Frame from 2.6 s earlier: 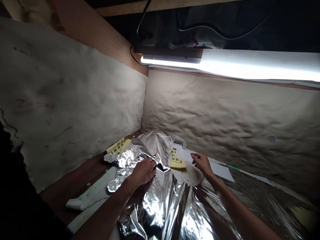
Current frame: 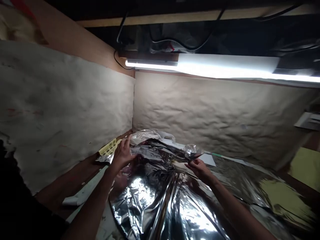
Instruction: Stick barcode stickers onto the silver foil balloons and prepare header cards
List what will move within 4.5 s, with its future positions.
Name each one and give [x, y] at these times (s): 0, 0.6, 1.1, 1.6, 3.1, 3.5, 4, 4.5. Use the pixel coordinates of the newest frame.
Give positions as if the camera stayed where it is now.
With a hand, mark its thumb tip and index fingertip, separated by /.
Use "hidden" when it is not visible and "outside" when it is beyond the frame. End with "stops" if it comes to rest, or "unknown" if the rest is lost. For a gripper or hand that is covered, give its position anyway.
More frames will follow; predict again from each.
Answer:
silver foil number balloon: [167, 187] [218, 201] [216, 203] [214, 209] [246, 195] [249, 203] [248, 200] [249, 197]
left hand: [138, 153]/[132, 136] [180, 211]/[186, 216] outside outside/[188, 226] [278, 207]/[266, 189] outside outside unknown

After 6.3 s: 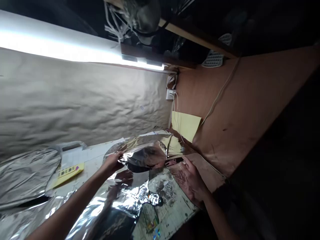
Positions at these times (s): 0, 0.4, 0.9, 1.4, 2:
silver foil number balloon: [142, 163] [122, 176] [109, 197] [110, 198] [107, 207]
left hand: [127, 154]/[124, 157] [83, 205]/[78, 221] outside outside/[49, 235] outside
right hand: [181, 163]/[180, 154] [142, 158]/[142, 149] [129, 178]/[126, 168] [109, 221]/[100, 205] [111, 229]/[101, 213]

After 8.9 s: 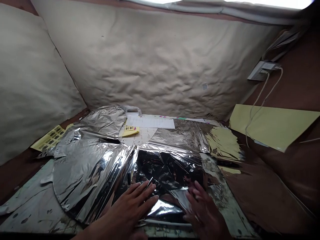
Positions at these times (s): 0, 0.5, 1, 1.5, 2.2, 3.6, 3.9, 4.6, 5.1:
silver foil number balloon: [169, 187] [170, 190] [165, 175] [171, 173] [172, 171] [155, 187] [160, 197] [170, 202] [172, 184]
left hand: outside/[159, 199] [141, 218]/[153, 207] unknown
right hand: [191, 217]/[187, 197] [195, 213]/[186, 196] [183, 174]/[191, 180] [188, 169]/[188, 163] [174, 185]/[177, 166] [165, 184]/[168, 175] [170, 195]/[174, 176] outside/[181, 201] [183, 191]/[181, 181]

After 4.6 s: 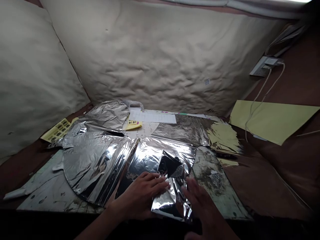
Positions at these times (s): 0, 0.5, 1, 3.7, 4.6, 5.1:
silver foil number balloon: [173, 187] [173, 171] [173, 163] [179, 164] [167, 162] [167, 162]
left hand: [165, 218]/[171, 185] [162, 174]/[163, 178] [161, 165]/[158, 149] [79, 104]/[73, 87] [169, 165]/[173, 152] unknown
right hand: [185, 221]/[182, 185] [184, 177]/[182, 169] [183, 166]/[191, 154] [170, 170]/[171, 156] [205, 113]/[207, 113] [198, 108]/[199, 109]

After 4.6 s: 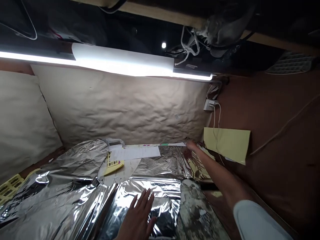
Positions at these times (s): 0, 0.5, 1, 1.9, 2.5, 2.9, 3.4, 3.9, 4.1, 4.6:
stack of colorful header cards: [175, 144] [172, 145] [172, 146] [168, 150] [180, 120] [188, 167] [187, 164] stops
single header card with color stripe: hidden hidden hidden hidden hidden [185, 167] [188, 163] [179, 164] [169, 169] [144, 217]
right hand: [182, 144]/[184, 143] [176, 139]/[178, 139] [175, 146]/[176, 145] [173, 150]/[174, 151] [190, 116]/[191, 114] [207, 186]/[201, 177] [199, 185]/[199, 177] [178, 171]/[177, 169] [174, 177]/[169, 176] [152, 200]/[163, 201]

